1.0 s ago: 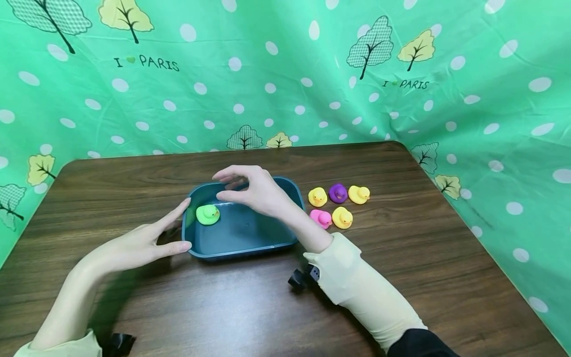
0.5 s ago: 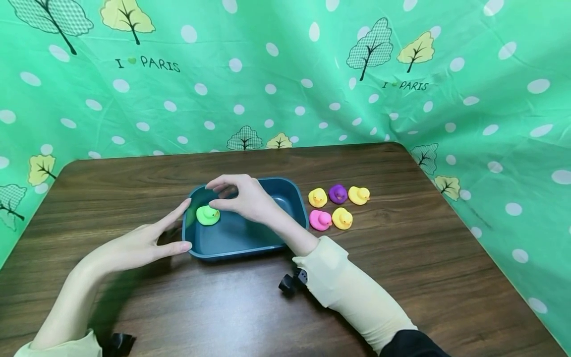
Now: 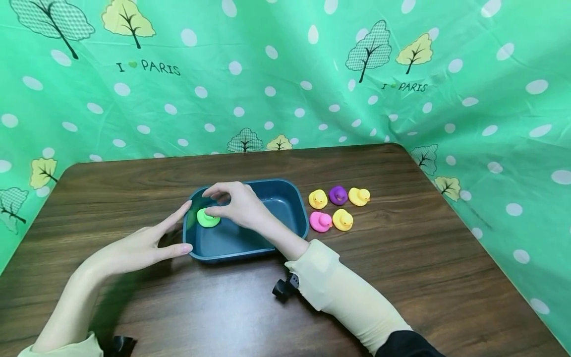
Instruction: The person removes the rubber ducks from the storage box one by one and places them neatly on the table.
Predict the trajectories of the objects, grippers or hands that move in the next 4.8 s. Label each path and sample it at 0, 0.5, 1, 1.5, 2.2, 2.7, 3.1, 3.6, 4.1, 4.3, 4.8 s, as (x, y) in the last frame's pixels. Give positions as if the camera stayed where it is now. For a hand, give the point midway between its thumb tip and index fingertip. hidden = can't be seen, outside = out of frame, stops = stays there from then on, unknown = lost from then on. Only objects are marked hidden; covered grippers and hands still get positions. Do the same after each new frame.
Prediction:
green rubber duck: (209, 217) (209, 217) (209, 217) (208, 216) (208, 217) (208, 220) (209, 220) (209, 218) (212, 214) (215, 212) (223, 209)
right hand: (210, 204) (210, 208) (209, 210) (210, 214) (211, 217) (213, 219) (214, 219) (215, 218) (218, 213) (221, 212) (229, 209)

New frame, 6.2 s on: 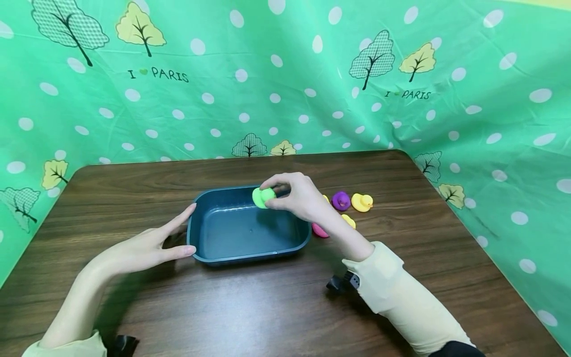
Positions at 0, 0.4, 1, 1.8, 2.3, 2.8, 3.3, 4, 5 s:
green rubber duck: (263, 197) (274, 193) (290, 188) (313, 186) (333, 192) (347, 194) (365, 197) (371, 212) (369, 225)
right hand: (271, 197) (283, 192) (298, 187) (322, 186) (342, 191) (357, 193) (375, 196) (381, 211) (378, 225)

